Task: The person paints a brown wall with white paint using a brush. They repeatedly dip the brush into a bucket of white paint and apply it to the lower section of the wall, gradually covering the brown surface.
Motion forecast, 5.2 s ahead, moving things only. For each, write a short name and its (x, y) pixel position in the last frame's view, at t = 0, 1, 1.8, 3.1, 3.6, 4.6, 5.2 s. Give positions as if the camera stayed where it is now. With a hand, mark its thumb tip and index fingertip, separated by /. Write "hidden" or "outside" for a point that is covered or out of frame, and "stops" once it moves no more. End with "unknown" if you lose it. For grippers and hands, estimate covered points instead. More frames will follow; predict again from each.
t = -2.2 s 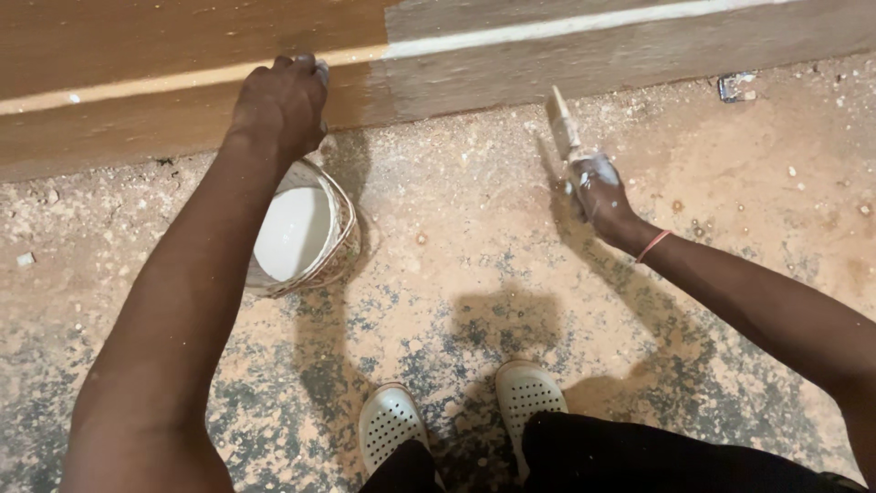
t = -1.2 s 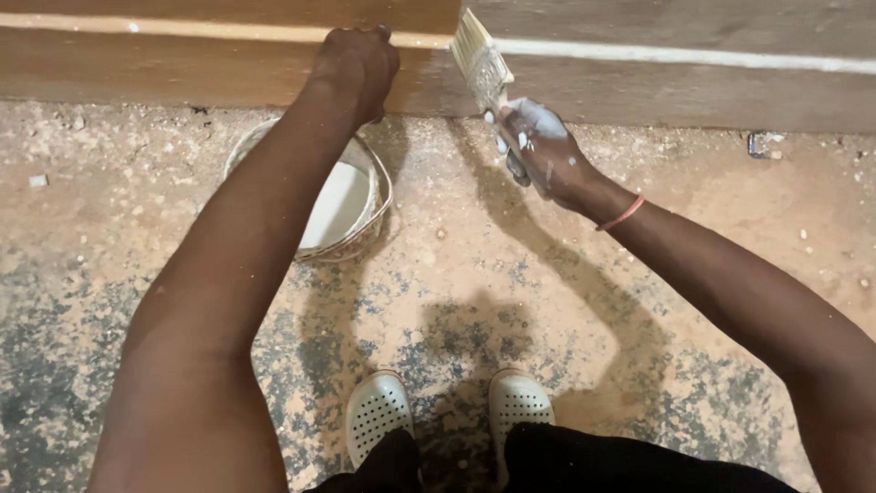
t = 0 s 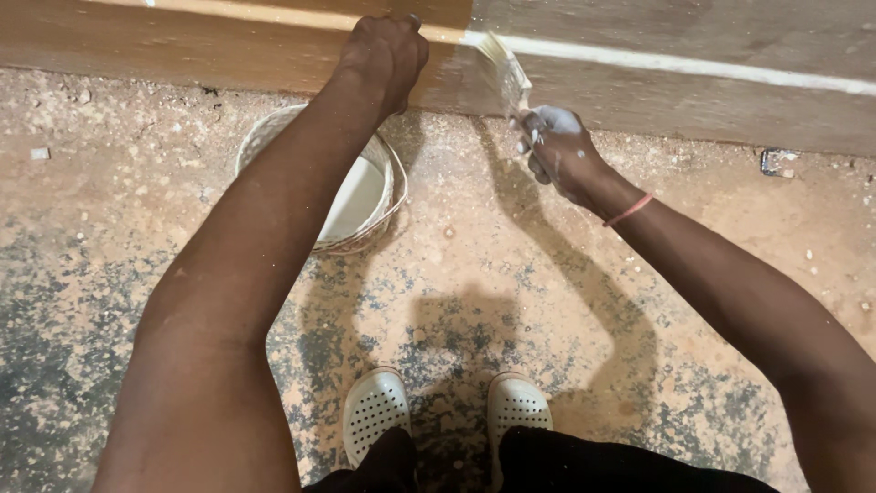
paintbrush: (511, 79) (482, 113) (467, 127) (496, 141) (479, 125) (459, 135) (487, 80)
right hand: (525, 115)/(514, 131) (498, 147)/(497, 163) (485, 165)/(486, 161) (508, 174)/(516, 179) (486, 149)/(496, 153) (455, 155)/(455, 166) (478, 108)/(480, 119)

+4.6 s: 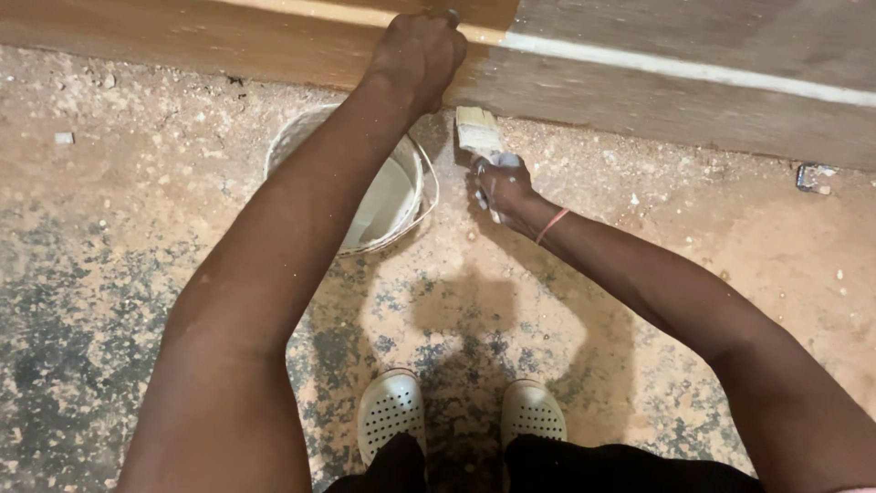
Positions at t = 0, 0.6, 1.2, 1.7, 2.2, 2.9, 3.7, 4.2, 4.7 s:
paintbrush: (479, 137) (514, 85) (500, 87) (590, 87) (561, 56) (541, 54) (528, 63) (463, 41) (563, 22)
left hand: (429, 95)/(442, 58) (429, 94)/(442, 58) (422, 93)/(437, 55) (421, 105)/(437, 55) (419, 97)/(437, 51) (417, 99)/(429, 51) (389, 77)/(390, 59) unknown
right hand: (473, 158)/(472, 169) (503, 113)/(503, 124) (515, 132)/(503, 148) (590, 130)/(559, 143) (568, 93)/(540, 115) (557, 97)/(532, 118) (522, 125)/(511, 121) (463, 92)/(442, 110) (538, 70)/(524, 70)

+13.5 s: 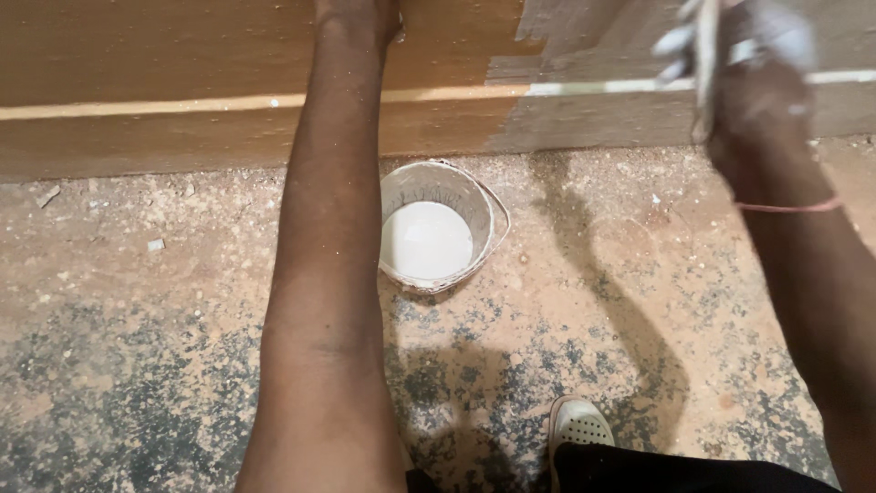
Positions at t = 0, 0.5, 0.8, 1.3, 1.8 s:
paintbrush: (706, 48) (675, 22) (625, 50) (761, 30) (631, 71)
right hand: outside/(687, 13) (694, 17)/(664, 46) (623, 93)/(621, 109) (752, 16)/(716, 41) (636, 101)/(628, 126)

